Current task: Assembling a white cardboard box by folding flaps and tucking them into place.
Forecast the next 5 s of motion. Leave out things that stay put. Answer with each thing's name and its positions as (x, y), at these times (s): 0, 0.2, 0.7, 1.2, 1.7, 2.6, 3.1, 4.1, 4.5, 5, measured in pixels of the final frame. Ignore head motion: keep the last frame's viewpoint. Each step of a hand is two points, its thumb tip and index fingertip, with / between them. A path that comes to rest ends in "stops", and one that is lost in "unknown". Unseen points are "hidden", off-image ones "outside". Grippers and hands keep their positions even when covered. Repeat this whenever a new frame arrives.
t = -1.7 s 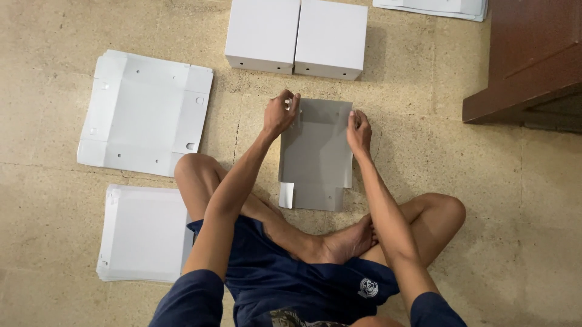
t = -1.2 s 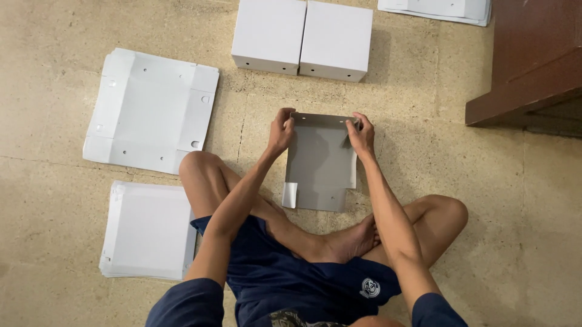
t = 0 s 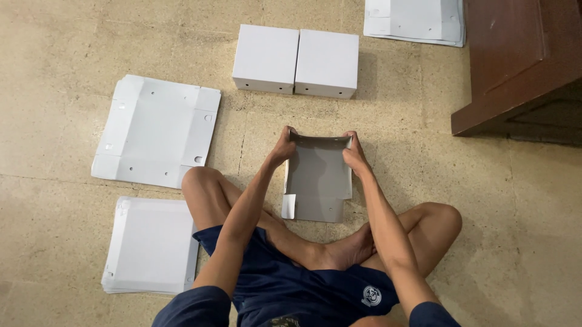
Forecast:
left hand: (293, 145)/(297, 134) (293, 144)/(296, 133) (293, 145)/(296, 134) (293, 144)/(296, 133) (322, 147)/(324, 143) (352, 144)/(346, 146) (353, 150)/(347, 146) stops
right hand: (348, 154)/(341, 137) (348, 153)/(341, 137) (347, 149)/(341, 137) (346, 151)/(339, 138) (346, 151)/(341, 139) (347, 137)/(345, 133) (352, 129)/(350, 131) (353, 138)/(349, 139) (356, 143)/(355, 148) (356, 143)/(354, 149)

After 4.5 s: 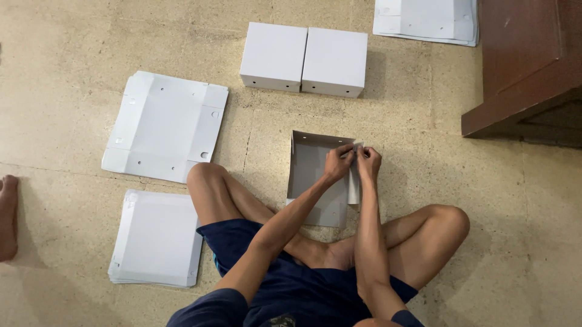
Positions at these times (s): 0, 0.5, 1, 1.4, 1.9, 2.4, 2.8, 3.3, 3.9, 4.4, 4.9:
white cardboard box blank with grey interior: (321, 179) (321, 179) (319, 178) (321, 180) (322, 179) (321, 179) (321, 181) (321, 186) (326, 166) (321, 176) (321, 175)
left hand: (352, 153)/(355, 146) (352, 154)/(353, 146) (350, 153)/(353, 144) (352, 149)/(355, 142) (351, 147)/(350, 144) (350, 153)/(348, 152) (345, 171)/(344, 168) (343, 174)/(342, 173) (339, 184)/(332, 190) (314, 198)/(307, 202) (317, 190)/(312, 194)
right hand: (360, 147)/(359, 152) (360, 147)/(358, 153) (358, 143)/(354, 156) (360, 145)/(354, 163) (350, 146)/(352, 149) (353, 146)/(351, 154) (353, 149)/(353, 156) (353, 152)/(349, 145) (348, 203)/(346, 210) (339, 204)/(338, 215) (347, 194)/(353, 194)

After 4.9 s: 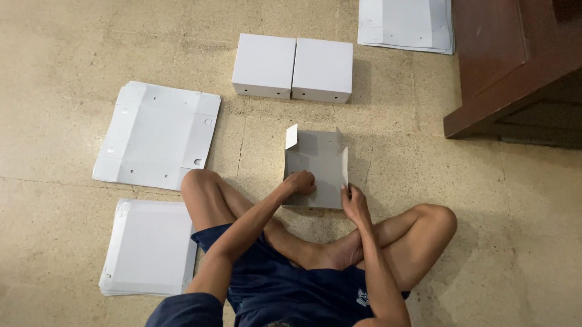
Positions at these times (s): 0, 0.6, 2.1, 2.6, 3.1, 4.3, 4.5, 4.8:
left hand: (312, 185)/(307, 189) (284, 201)/(279, 204) (277, 194)/(275, 202) (281, 194)/(273, 201) (280, 189)/(275, 198) (340, 203)/(341, 197) (336, 200)/(338, 194) (337, 196)/(338, 191)
right hand: (342, 185)/(347, 186) (343, 181)/(346, 186) (343, 179)/(342, 186) (344, 179)/(342, 186) (345, 179)/(344, 184) (347, 177)/(347, 183) (347, 187)/(345, 199) (345, 191)/(342, 199)

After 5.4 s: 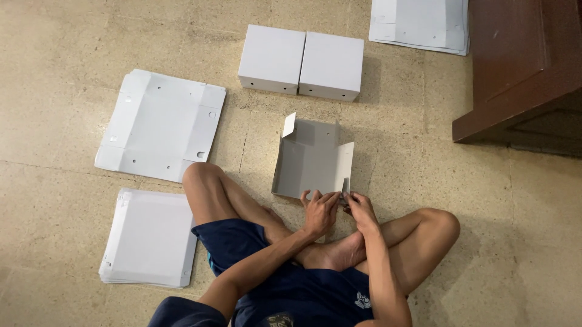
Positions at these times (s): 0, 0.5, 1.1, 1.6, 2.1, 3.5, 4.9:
left hand: (339, 197)/(342, 190) (338, 202)/(341, 193) (333, 198)/(336, 190) (336, 196)/(339, 193) (334, 194)/(334, 191) (278, 196)/(272, 198) (278, 197)/(273, 200)

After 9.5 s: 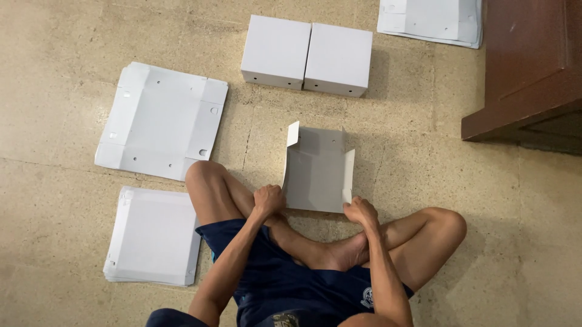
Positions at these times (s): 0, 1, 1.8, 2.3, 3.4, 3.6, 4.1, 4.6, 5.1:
left hand: (278, 195)/(276, 200) (312, 136)/(298, 140) (303, 141)/(301, 140) (302, 141)/(299, 137) (328, 144)/(307, 131) stops
right hand: (346, 206)/(355, 209) (334, 143)/(344, 141) (328, 146)/(337, 146) (328, 145)/(340, 131) (328, 144)/(334, 148) (332, 148)/(335, 152) (336, 152)/(336, 153) (341, 150)/(342, 146) (336, 155)/(334, 150)

